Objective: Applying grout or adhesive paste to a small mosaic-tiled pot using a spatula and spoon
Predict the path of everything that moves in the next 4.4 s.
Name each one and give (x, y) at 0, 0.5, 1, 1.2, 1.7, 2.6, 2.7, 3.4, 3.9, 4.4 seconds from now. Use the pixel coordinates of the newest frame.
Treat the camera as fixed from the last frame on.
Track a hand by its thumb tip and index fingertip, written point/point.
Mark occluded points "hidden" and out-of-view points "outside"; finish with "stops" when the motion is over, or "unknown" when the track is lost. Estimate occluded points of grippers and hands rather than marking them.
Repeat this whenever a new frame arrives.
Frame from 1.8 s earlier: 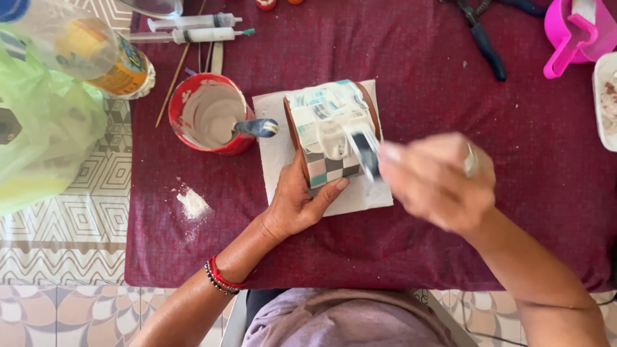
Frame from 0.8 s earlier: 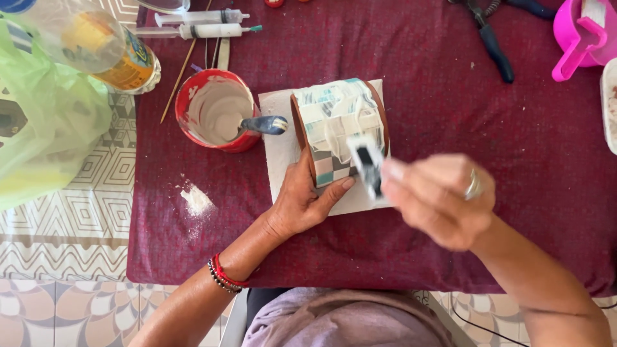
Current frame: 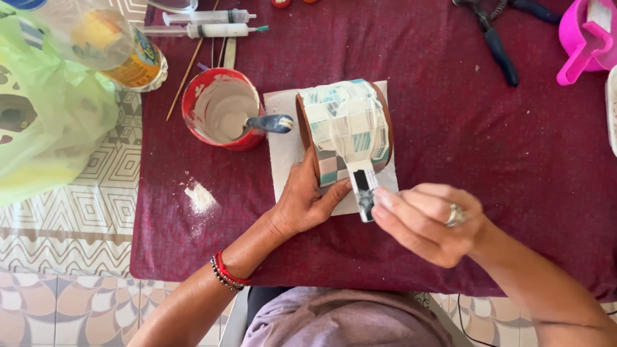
cut plastic card spatula: (363, 190) (337, 152) (344, 190) (342, 163) (335, 180) (356, 189) (364, 162) (357, 181) (374, 136) (378, 171)
right hand: (384, 207)/(374, 210) (359, 172)/(347, 172) (360, 210)/(354, 212) (363, 191)/(350, 185) (352, 207)/(339, 202) (379, 215)/(368, 211) (390, 187)/(380, 185) (373, 201)/(361, 200) (390, 157)/(380, 155) (394, 189)/(380, 190)

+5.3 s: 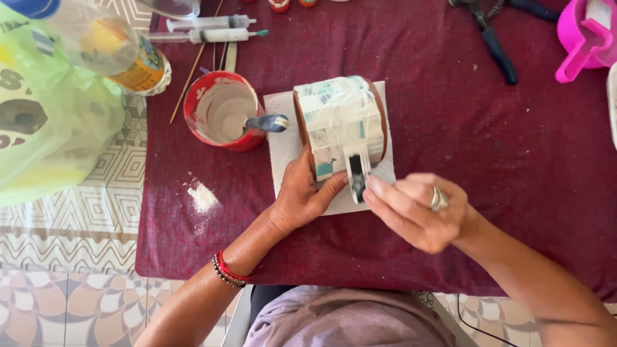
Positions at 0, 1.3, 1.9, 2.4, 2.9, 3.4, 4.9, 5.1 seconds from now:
mosaic-tiled terracotta pot: (340, 127) (343, 126) (342, 127) (342, 128) (342, 135) (342, 137) (352, 166) (351, 167)
cut plastic card spatula: (357, 172) (349, 195) (357, 165) (382, 110) (372, 182) (371, 142) (371, 118) (377, 108)
left hand: (346, 171)/(332, 151) (344, 172)/(334, 154) (349, 171)/(334, 152) (350, 178)/(339, 147) (357, 182)/(349, 171) (354, 186)/(346, 177) (328, 193)/(341, 206) (321, 198)/(346, 205)
right hand: (379, 200)/(366, 196) (372, 218)/(358, 217) (378, 193)/(369, 189) (408, 128)/(401, 121) (396, 211)/(385, 202) (397, 169)/(382, 161) (378, 102)/(379, 87) (386, 91)/(387, 73)

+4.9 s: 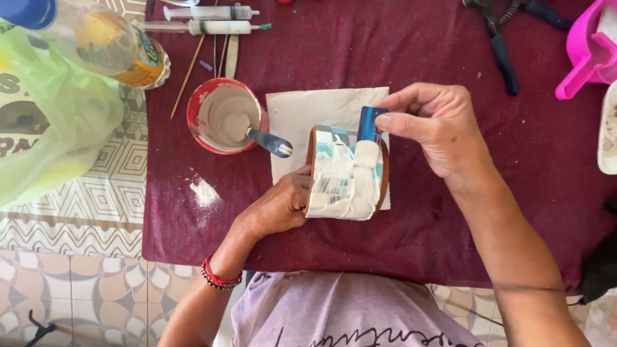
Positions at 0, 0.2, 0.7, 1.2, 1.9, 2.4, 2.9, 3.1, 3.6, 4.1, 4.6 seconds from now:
cut plastic card spatula: (369, 136) (375, 129) (360, 126) (324, 166) (331, 144) (340, 116) (354, 104) (347, 142) (342, 185) (340, 173) (327, 148)
left hand: (323, 197)/(335, 210) (316, 199)/(339, 209) (313, 202)/(316, 213) (310, 208)/(337, 209) (314, 207)/(344, 207) (323, 211)/(325, 215) (318, 205)/(325, 213) (311, 204)/(327, 212) stops
right hand: (377, 121)/(379, 106) (386, 113)/(388, 95) (368, 110)/(371, 94) (332, 151)/(335, 133) (335, 127)/(337, 113) (349, 97)/(350, 84) (368, 90)/(376, 58) (368, 135)/(369, 139) (360, 214)/(360, 208) (361, 192)/(360, 185) (344, 168)/(343, 162)

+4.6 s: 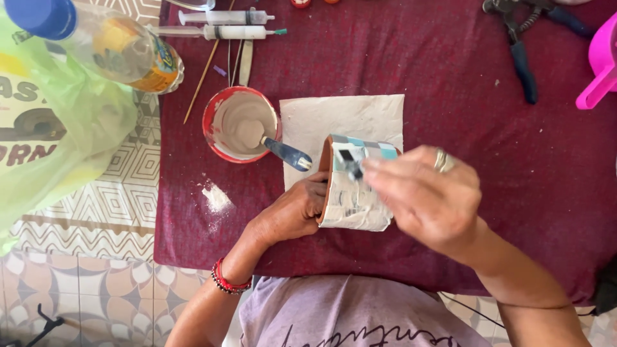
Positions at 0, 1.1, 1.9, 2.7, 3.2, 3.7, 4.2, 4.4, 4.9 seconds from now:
cut plastic card spatula: (351, 162) (364, 177) (348, 213) (362, 239) (386, 196) (386, 169) (405, 158) (377, 153) (425, 167)
left hand: (330, 213)/(346, 219) (328, 212)/(347, 219) (329, 211)/(339, 221) (328, 212)/(347, 219) (336, 208)/(349, 218) (343, 210)/(359, 216) (341, 209)/(351, 215) stops
right hand: (368, 183)/(367, 177) (392, 205)/(382, 197) (358, 239)/(362, 236) (376, 279)/(373, 263) (406, 223)/(401, 218) (404, 179)/(404, 182) (430, 168)/(429, 159) (399, 156)/(402, 154) (449, 170)/(451, 166)

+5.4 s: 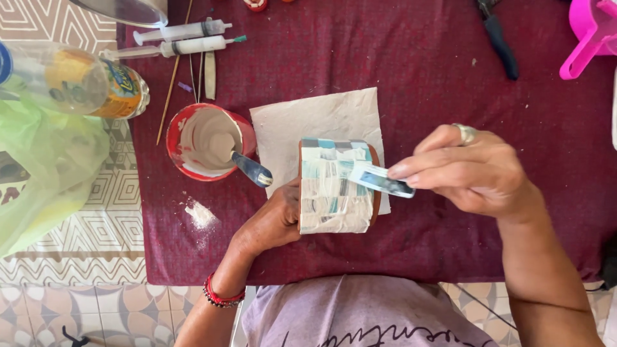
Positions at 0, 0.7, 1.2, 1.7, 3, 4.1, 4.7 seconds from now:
mosaic-tiled terracotta pot: (339, 186) (339, 186) (337, 185) (338, 184) (340, 183) (341, 184) (340, 167)
cut plastic card spatula: (381, 180) (379, 185) (363, 190) (368, 199) (345, 212) (335, 237) (341, 253)
left hand: (328, 220)/(340, 218) (328, 221)/(341, 218) (329, 222)/(343, 219) (327, 217)/(340, 217) (320, 214)/(338, 222) (314, 213)/(335, 224) (329, 216)/(339, 210)
right hand: (416, 188)/(411, 184) (413, 193)/(411, 191) (390, 215)/(386, 212) (380, 232)/(377, 227) (356, 236)/(349, 242) (346, 261)/(338, 267) (359, 284)/(354, 278)

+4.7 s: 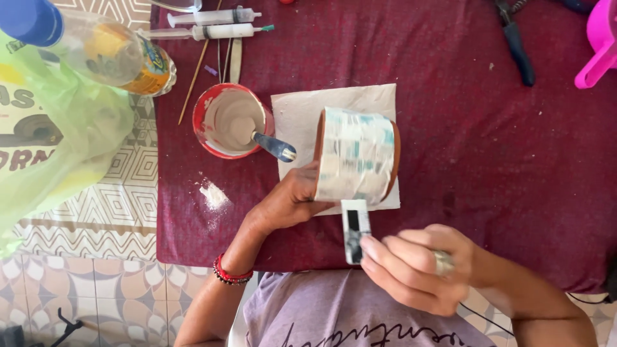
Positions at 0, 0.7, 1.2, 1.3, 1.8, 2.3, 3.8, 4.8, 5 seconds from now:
mosaic-tiled terracotta pot: (356, 155) (358, 142) (356, 145) (357, 144) (359, 139) (359, 128) stops
cut plastic card spatula: (356, 231) (379, 190) (376, 162) (367, 189) (381, 157) (371, 137) (347, 171) (358, 191) (363, 169)
left hand: (342, 202)/(352, 197) (348, 192)/(353, 183) (346, 195)/(352, 184) (344, 196)/(350, 185) (349, 192)/(348, 180) (349, 185)/(350, 169) (346, 180)/(345, 171) (351, 181)/(353, 169) (349, 181)/(351, 168)
right hand: (372, 262)/(368, 255) (396, 223)/(389, 220) (392, 200)/(386, 192) (384, 230)/(373, 220) (392, 193)/(391, 186) (384, 170)/(375, 164) (354, 203)/(349, 206) (372, 224)/(359, 222) (372, 201)/(366, 197)

